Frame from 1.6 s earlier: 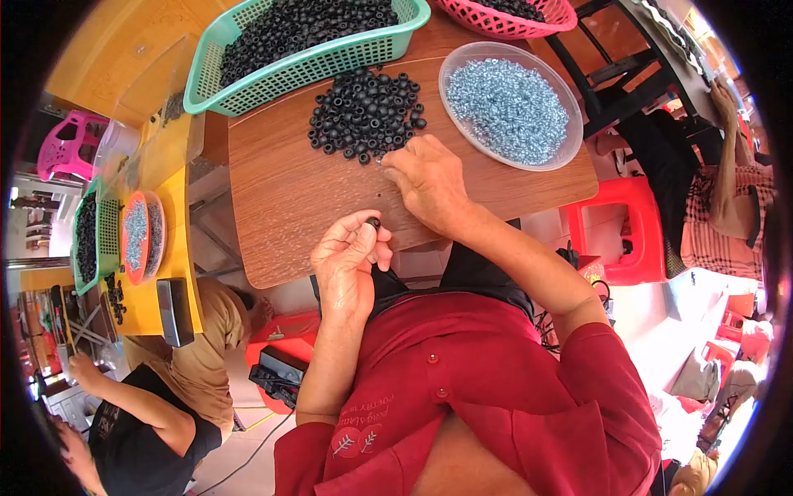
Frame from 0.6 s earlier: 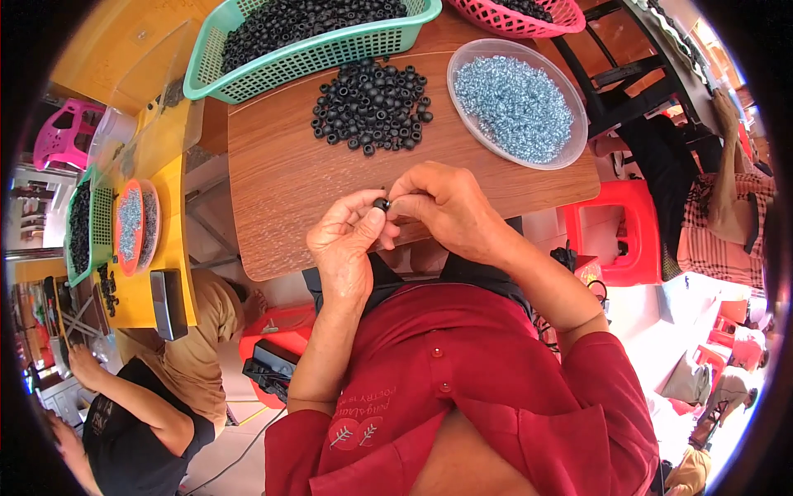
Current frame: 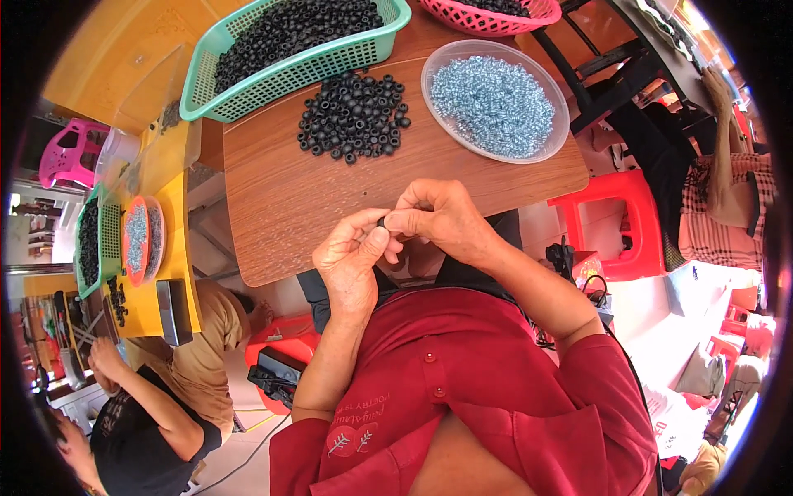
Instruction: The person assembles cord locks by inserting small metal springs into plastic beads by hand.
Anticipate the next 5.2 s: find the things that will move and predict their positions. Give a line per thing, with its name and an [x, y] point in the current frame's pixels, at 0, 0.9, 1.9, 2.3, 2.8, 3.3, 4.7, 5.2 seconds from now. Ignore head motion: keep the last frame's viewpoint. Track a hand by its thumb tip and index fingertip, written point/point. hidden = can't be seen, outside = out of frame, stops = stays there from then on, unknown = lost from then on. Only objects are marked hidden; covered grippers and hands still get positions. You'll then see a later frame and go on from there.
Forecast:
black plastic bead: [382, 222] [369, 194] [343, 187] [322, 191] [344, 185] [367, 180] [389, 185] [393, 197]
left hand: [385, 230]/[382, 213] [363, 198]/[370, 187] [337, 192]/[342, 182] [318, 196]/[322, 188] unknown
right hand: [392, 220]/[401, 224] [396, 161]/[396, 142] [369, 187]/[375, 174] [365, 177]/[364, 168] [355, 177]/[355, 168] [384, 175]/[383, 169] [405, 189]/[403, 180] [406, 199]/[395, 183]

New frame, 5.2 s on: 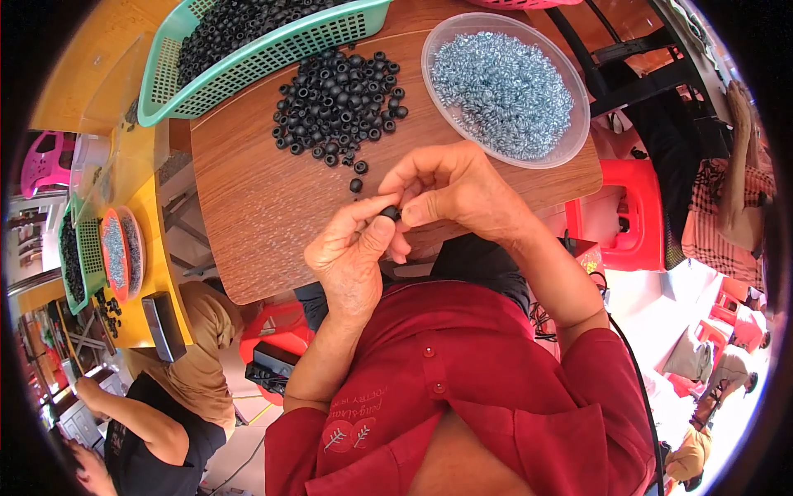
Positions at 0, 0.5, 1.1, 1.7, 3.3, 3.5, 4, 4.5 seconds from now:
black plastic bead: [390, 215] [402, 228] [469, 97] hidden hidden hidden hidden hidden
black plastic bead: [356, 185] [356, 185] [356, 185] [345, 190] [408, 208] [409, 208] hidden hidden
left hand: [387, 219]/[386, 200] [401, 234]/[404, 217] [347, 202]/[333, 188] [338, 194]/[343, 183] [399, 210]/[408, 203] [400, 210]/[408, 204] unknown
right hand: [405, 218]/[392, 198] [410, 239]/[398, 219] [473, 108]/[459, 92] outside [476, 118]/[470, 114] [478, 114]/[476, 113] [475, 121]/[467, 117] [479, 126]/[476, 116]

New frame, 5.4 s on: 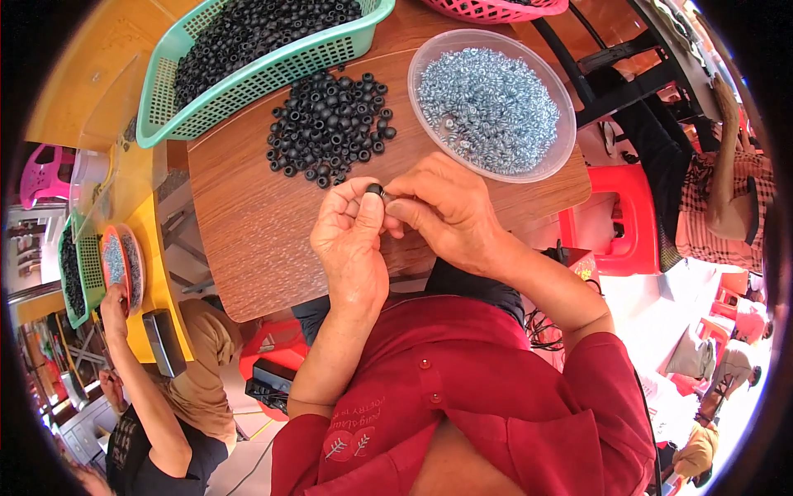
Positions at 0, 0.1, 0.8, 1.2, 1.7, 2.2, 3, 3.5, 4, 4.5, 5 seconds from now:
black plastic bead: [374, 190] [376, 194] [383, 204] [361, 221] [327, 224] [313, 218] [329, 219] [351, 208] [359, 209] [359, 208] [377, 211]
small black plastic plunger: hidden hidden hidden hidden hidden hidden hidden [373, 210] [384, 206] [390, 203] [396, 200]
left hand: [373, 195]/[372, 186] [371, 198]/[371, 189] [378, 209]/[378, 195] [356, 225]/[361, 210] [319, 230]/[325, 216] [305, 225]/[309, 212] [321, 224]/[325, 212] [344, 215]/[348, 199] [351, 214]/[354, 198] [350, 215]/[356, 199] [366, 215]/[373, 201]
right hand: [399, 208]/[404, 201] [397, 209]/[400, 206] [398, 205]/[399, 204] [386, 203]/[389, 204] [356, 197]/[360, 189] [357, 182]/[347, 172] [385, 188]/[379, 179] [381, 218]/[374, 206] [395, 212]/[389, 202] [400, 216]/[387, 202] [402, 204]/[399, 198]

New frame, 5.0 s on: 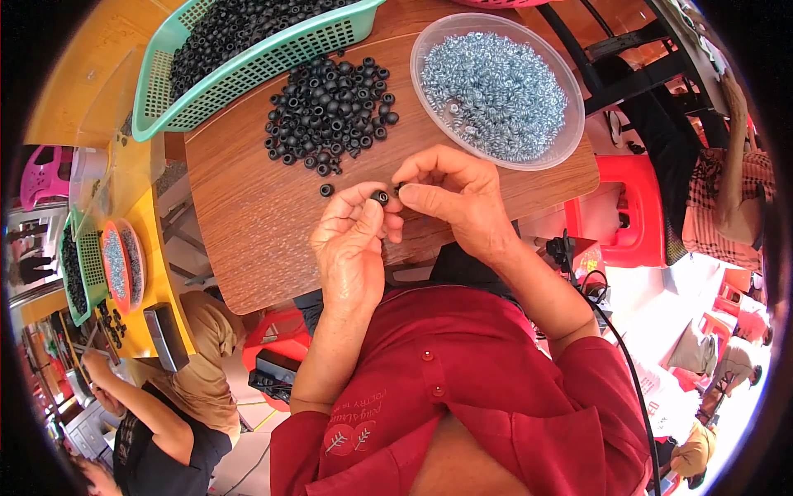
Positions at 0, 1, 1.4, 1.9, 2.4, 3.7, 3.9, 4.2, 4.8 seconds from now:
black plastic bead: [379, 198] [390, 204] [397, 212] [407, 222] [389, 209] hidden hidden hidden hidden
black plastic bead: [326, 190] [326, 190] [326, 190] [326, 190] hidden [364, 193] [376, 194] [387, 204] [400, 202]
left hand: [368, 203]/[376, 188] [387, 210]/[389, 194] [395, 220]/[393, 198] [406, 227]/[403, 208] [369, 224]/[340, 193] [347, 193]/[359, 180] [363, 195]/[370, 184] [389, 211]/[380, 193] [397, 207]/[399, 193]
right hand: [406, 191]/[402, 185] [408, 206]/[405, 200] [410, 220]/[407, 195] [411, 226]/[415, 210] [400, 217]/[381, 201] [406, 190]/[400, 177] [401, 202]/[399, 190] [411, 212]/[410, 199] [462, 113]/[463, 111]

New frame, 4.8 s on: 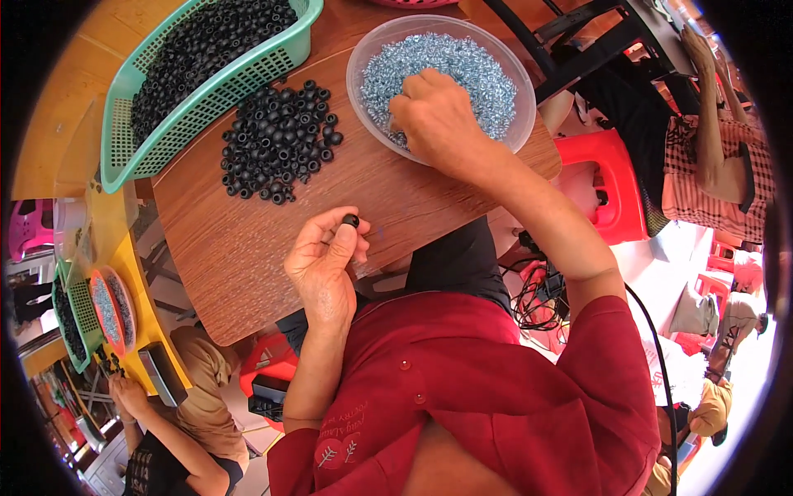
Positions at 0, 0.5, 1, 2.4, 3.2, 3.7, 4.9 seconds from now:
black plastic bead: [351, 221] [335, 204] [317, 202] [284, 200] hidden hidden hidden
small metal spring: hidden [392, 121] [330, 193] [308, 190] [309, 194] [312, 180] [315, 183]
left hand: [347, 226]/[349, 211] [337, 211]/[336, 194] [324, 207]/[307, 189] [271, 200]/[284, 191] [296, 188]/[306, 207] [297, 187]/[294, 192] [290, 201]/[274, 199]
right hand: [404, 120]/[404, 118] [401, 133]/[402, 128] [337, 197]/[339, 202] [315, 185]/[325, 195] [319, 191]/[327, 192] [326, 183]/[334, 179] [325, 185]/[331, 182]

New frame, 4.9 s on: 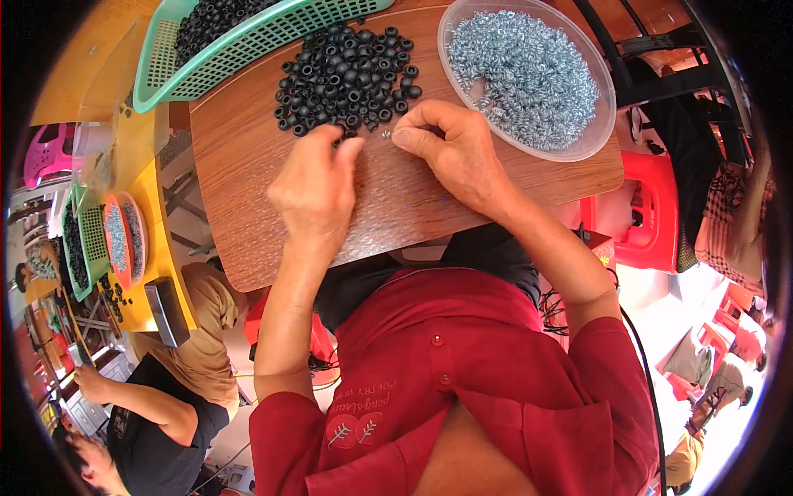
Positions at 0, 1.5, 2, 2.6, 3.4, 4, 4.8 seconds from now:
black plastic bead: hidden hidden hidden hidden hidden [365, 219] [383, 213]
small metal spring: [387, 134] [378, 141] [376, 154] [370, 148] [373, 156] [384, 176] [419, 186]
left hand: [354, 148]/[336, 142] [353, 151]/[346, 138] [373, 161]/[366, 156] [355, 146]/[365, 158] [359, 148]/[369, 169] [359, 176]/[382, 194] [358, 205]/[388, 191]
right hand: [398, 139]/[404, 137] [393, 145]/[397, 141] [388, 151]/[385, 149] [383, 151]/[380, 150] [384, 159]/[383, 155] [401, 172]/[396, 174] [433, 188]/[428, 184]

